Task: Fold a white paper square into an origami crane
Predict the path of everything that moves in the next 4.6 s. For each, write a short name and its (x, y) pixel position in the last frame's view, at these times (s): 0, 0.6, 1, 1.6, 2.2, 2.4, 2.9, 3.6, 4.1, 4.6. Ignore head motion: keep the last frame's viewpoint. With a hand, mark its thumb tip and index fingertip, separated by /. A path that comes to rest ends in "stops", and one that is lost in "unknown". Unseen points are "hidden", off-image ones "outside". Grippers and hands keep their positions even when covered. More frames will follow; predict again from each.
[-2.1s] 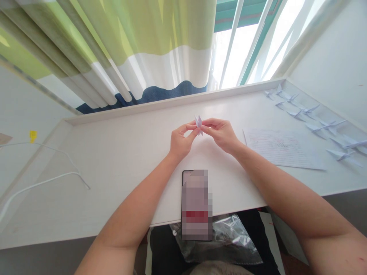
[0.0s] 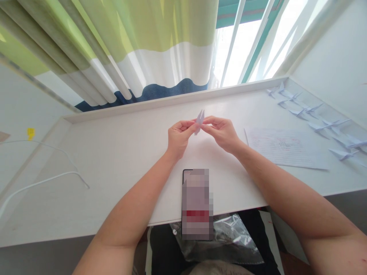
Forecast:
partly folded white paper crane: (200, 121) (199, 122) (199, 123) (200, 124) (199, 127) (200, 128) (202, 127) (200, 128) stops
left hand: (201, 123)/(194, 125) (201, 123)/(197, 125) (201, 124)/(197, 125) (204, 125)/(198, 126) (199, 128)/(197, 127) (201, 131)/(200, 127) (205, 137)/(202, 128) (204, 133)/(198, 130) (204, 132)/(199, 132) (204, 126)/(193, 128)

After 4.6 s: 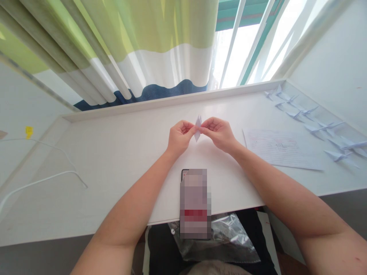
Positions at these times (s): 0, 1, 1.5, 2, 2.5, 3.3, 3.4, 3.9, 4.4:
left hand: (203, 126)/(192, 128) (201, 129)/(195, 124) (202, 128)/(197, 128) (199, 126)/(191, 126) (202, 127)/(199, 124) (201, 130)/(203, 128) stops

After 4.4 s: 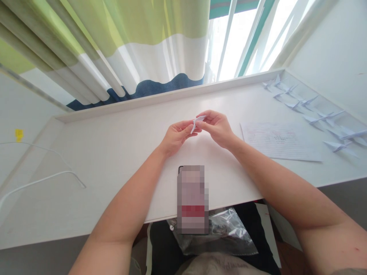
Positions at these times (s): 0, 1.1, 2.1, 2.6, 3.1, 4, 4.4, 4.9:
partly folded white paper crane: (196, 123) (194, 119) (193, 117) (194, 116) (194, 116) (193, 122) (193, 125) (193, 126)
left hand: (195, 125)/(197, 123) (196, 120)/(194, 125) (198, 123)/(192, 121) (196, 121)/(193, 122) (197, 120)/(192, 118) (197, 128)/(193, 116) (190, 124)/(193, 117) (189, 124)/(191, 121)

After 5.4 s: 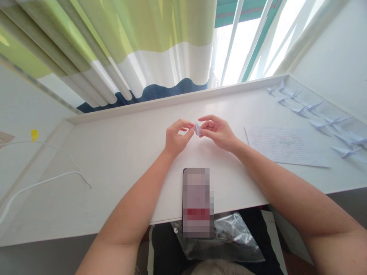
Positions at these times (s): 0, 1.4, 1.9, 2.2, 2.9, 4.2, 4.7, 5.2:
left hand: (193, 127)/(195, 127) (196, 124)/(194, 123) (192, 122)/(189, 123) (194, 125)/(191, 129) (191, 121)/(191, 128) (194, 125)/(192, 131) (199, 131)/(196, 134) (195, 132)/(194, 135)

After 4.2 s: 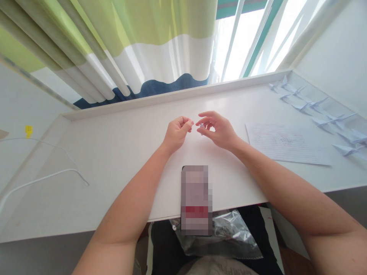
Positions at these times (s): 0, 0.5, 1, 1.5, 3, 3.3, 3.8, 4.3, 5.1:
left hand: (194, 122)/(192, 128) (198, 127)/(195, 131) (195, 129)/(194, 132) (198, 130)/(199, 131) (195, 127)/(195, 128) (196, 129)/(196, 130) (196, 128)/(197, 129) (197, 128)/(196, 131) (196, 124)/(193, 123)
right hand: (196, 130)/(198, 118) (195, 131)/(197, 118) (196, 131)/(198, 118) (196, 133)/(197, 118) (195, 132)/(199, 131) (196, 131)/(200, 130) (195, 132)/(199, 131) (195, 132)/(199, 131) (195, 128)/(200, 127)

